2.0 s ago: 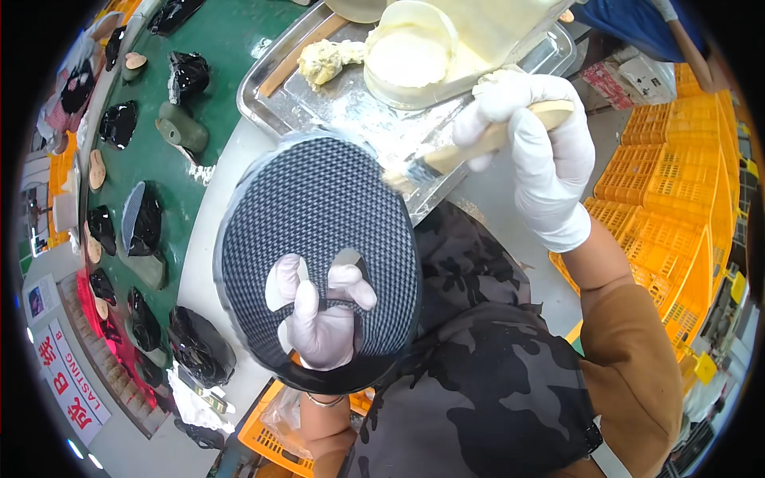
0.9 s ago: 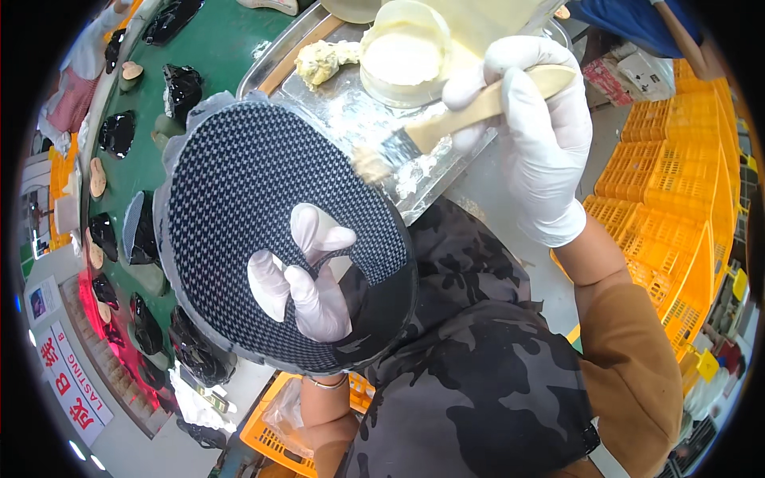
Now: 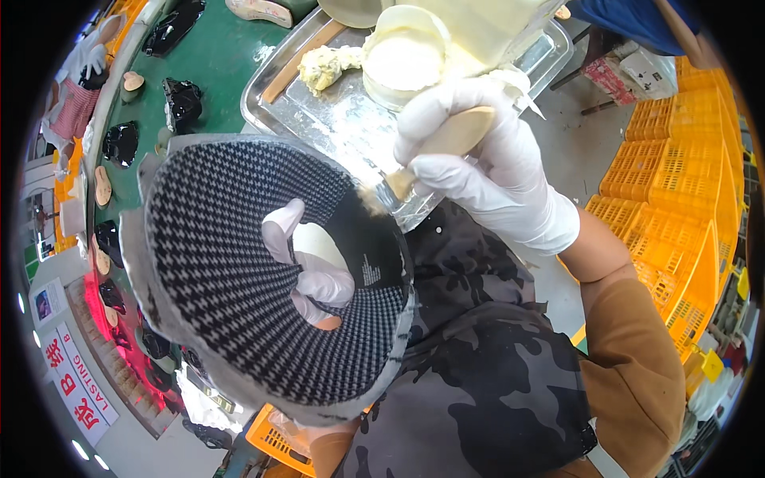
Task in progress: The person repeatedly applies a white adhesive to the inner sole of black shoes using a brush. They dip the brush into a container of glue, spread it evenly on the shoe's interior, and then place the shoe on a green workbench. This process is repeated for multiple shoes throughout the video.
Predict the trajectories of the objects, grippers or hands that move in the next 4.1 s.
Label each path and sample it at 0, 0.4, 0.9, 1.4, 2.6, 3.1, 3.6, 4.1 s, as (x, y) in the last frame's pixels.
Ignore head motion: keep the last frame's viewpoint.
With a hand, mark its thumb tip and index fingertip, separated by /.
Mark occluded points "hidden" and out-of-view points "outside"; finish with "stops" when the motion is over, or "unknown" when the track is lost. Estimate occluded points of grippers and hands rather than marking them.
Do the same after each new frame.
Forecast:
wooden glue brush: (428, 161) (469, 205) (478, 125) (471, 84) stops
crumpled white rag: (509, 86) (509, 86) hidden hidden (359, 200) (345, 169) (387, 162) (390, 211)
glossy black shoe upper: (275, 277) (258, 285) (271, 253) (363, 206) (326, 253) (329, 256) (320, 272) (310, 289)
left hand: (302, 281)/(266, 299) (297, 282)/(269, 298) (276, 268)/(239, 265) (330, 262)/(342, 235) (298, 311)/(320, 262) (303, 313)/(323, 265) (297, 331)/(301, 296) (295, 346)/(292, 309)
right hand: (414, 169)/(416, 114) (486, 170)/(478, 140) (478, 130)/(493, 85) (503, 103)/(499, 61) (366, 204)/(362, 196) (357, 187)/(357, 180) (389, 146)/(372, 133) (400, 212)/(388, 190)

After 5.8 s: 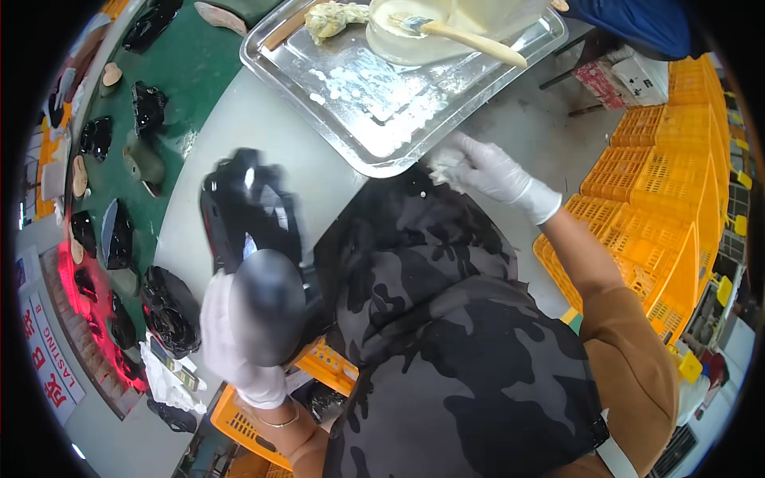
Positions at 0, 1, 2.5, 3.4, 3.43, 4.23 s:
crumpled white rag: (446, 165) (561, 82) (529, 56) stops
glossy black shoe upper: (256, 245) (222, 264) (216, 185) outside outside (235, 0)
left hand: (256, 320)/(232, 279) (221, 298)/(196, 268) (262, 228)/(204, 200) (214, 190)/(185, 175) (214, 190)/(185, 176) (176, 334)/(153, 328)
right hand: (451, 176)/(441, 157) (557, 82)/(568, 66) (308, 181)/(287, 212) outside outside (511, 94)/(505, 68)

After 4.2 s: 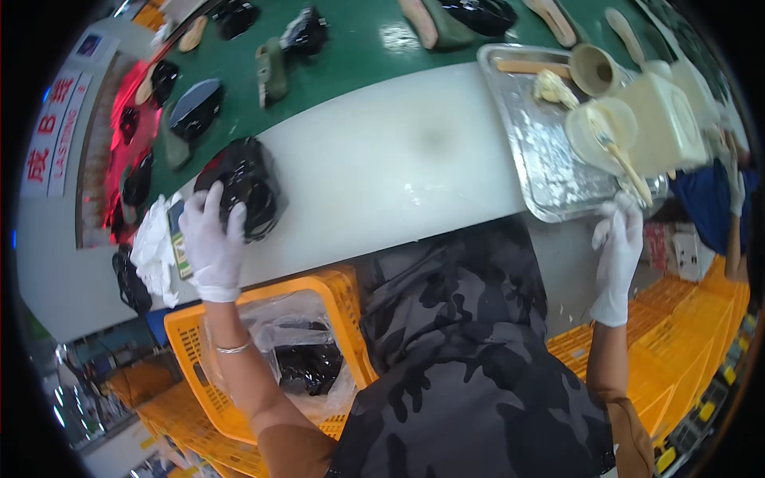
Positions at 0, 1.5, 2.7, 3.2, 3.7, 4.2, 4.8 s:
wooden glue brush: (624, 163) (657, 145) (659, 155) (647, 180) (660, 164) (654, 159) (654, 173)
glossy black shoe upper: (239, 189) (492, 202) (511, 198) (483, 183) (503, 179) (529, 153) (525, 128)
left hand: (234, 210)/(216, 185) (502, 176)/(519, 173) (531, 174)/(536, 180) (501, 171)/(491, 146) (521, 182)/(519, 151) (548, 158)/(544, 122) (562, 151)/(541, 107)
right hand: (615, 211)/(618, 194) (668, 144)/(663, 132) (655, 147)/(655, 140) (660, 180)/(652, 168) (670, 161)/(668, 150) (672, 159)/(665, 149) (655, 155)/(668, 141)

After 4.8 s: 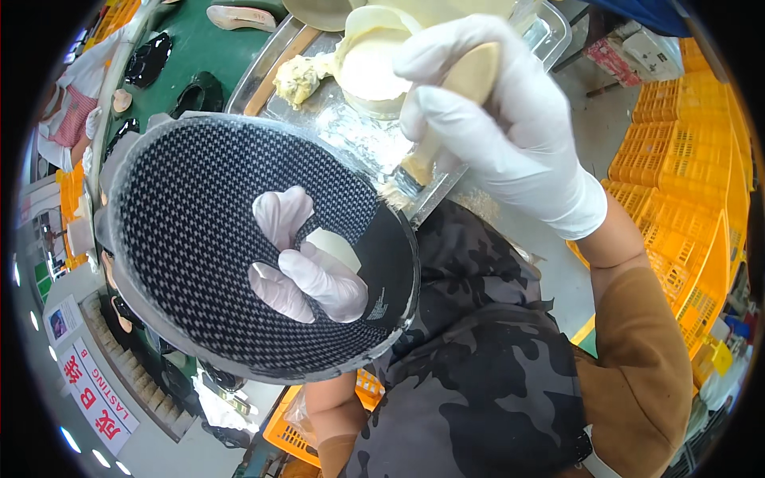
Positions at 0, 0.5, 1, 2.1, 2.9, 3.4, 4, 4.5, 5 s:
wooden glue brush: (440, 129) (455, 115) (480, 179) (428, 65) (471, 48) stops
crumpled white rag: hidden hidden hidden hidden (513, 63) (413, 207) (376, 217) (398, 210) (416, 171)
glossy black shoe upper: (261, 246) (255, 260) (249, 304) (326, 190) (277, 280) (334, 284) (343, 284) (334, 284) (330, 292)
left hand: (290, 255)/(231, 249) (295, 246)/(243, 270) (302, 251)/(270, 267) (294, 248)/(289, 217) (272, 329)/(260, 302) (310, 331)/(321, 295) (321, 325)/(332, 290) (310, 331)/(317, 293) (307, 338)/(314, 304)
right hand: (415, 91)/(412, 35) (431, 100)/(430, 39) (505, 145)/(474, 84) (456, 69)/(455, 46) (520, 74)/(525, 44) (444, 206)/(405, 195) (400, 227)/(371, 216) (419, 224)/(407, 214) (408, 192)/(397, 145)

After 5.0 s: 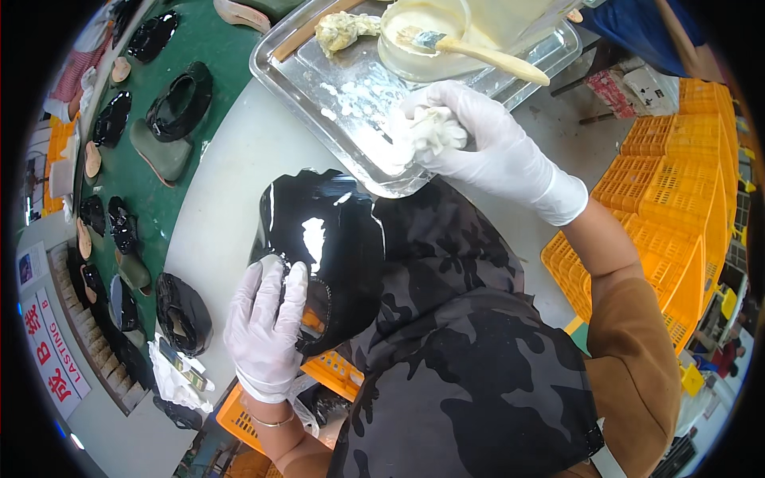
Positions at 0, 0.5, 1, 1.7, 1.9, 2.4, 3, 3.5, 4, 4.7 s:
crumpled white rag: (430, 131) (369, 170) (386, 180) (519, 117) (555, 56) (538, 55) (566, 60) (306, 172) (316, 181) (407, 131)
glossy black shoe upper: (318, 257) (350, 254) (356, 250) (351, 240) (288, 242) (214, 245) (197, 280) (202, 283) stops
left hand: (285, 310)/(300, 267) (315, 303)/(335, 259) (319, 297)/(340, 251) (317, 301)/(323, 259) (256, 298)/(236, 264) (204, 291)/(172, 250) (202, 303)/(175, 287) (201, 316)/(172, 294) stops
right hand: (421, 149)/(413, 107) (382, 155)/(355, 149) (404, 182)/(387, 174) (529, 118)/(523, 88) (557, 69)/(567, 47) (561, 82)/(552, 42) (577, 68)/(577, 54) (319, 165)/(302, 155) (345, 178)/(322, 165) (443, 131)/(413, 115)

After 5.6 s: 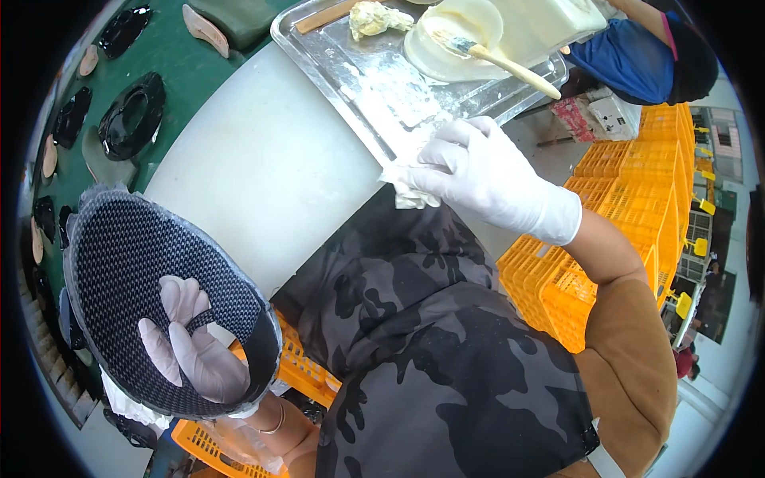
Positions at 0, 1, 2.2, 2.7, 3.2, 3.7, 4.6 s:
crumpled white rag: (409, 182) (533, 83) (509, 95) stops
glossy black shoe upper: (173, 301) (175, 301) (202, 232) outside (178, 16) (191, 18) (191, 18)
glossy black shoe upper: (137, 315) (137, 315) (137, 315) (137, 315) (137, 315) (134, 310) (237, 183)
left hand: (173, 341)/(138, 315) (174, 337)/(142, 308) (250, 246)/(200, 227) (179, 182)/(151, 166) (182, 178)/(153, 161) (216, 166)/(175, 150) (203, 215)/(194, 184)
right hand: (443, 188)/(419, 177) (539, 88)/(536, 71) (320, 255)/(287, 279) (242, 2)/outside (204, 27)/outside (166, 331)/(153, 323) (387, 213)/(364, 204)

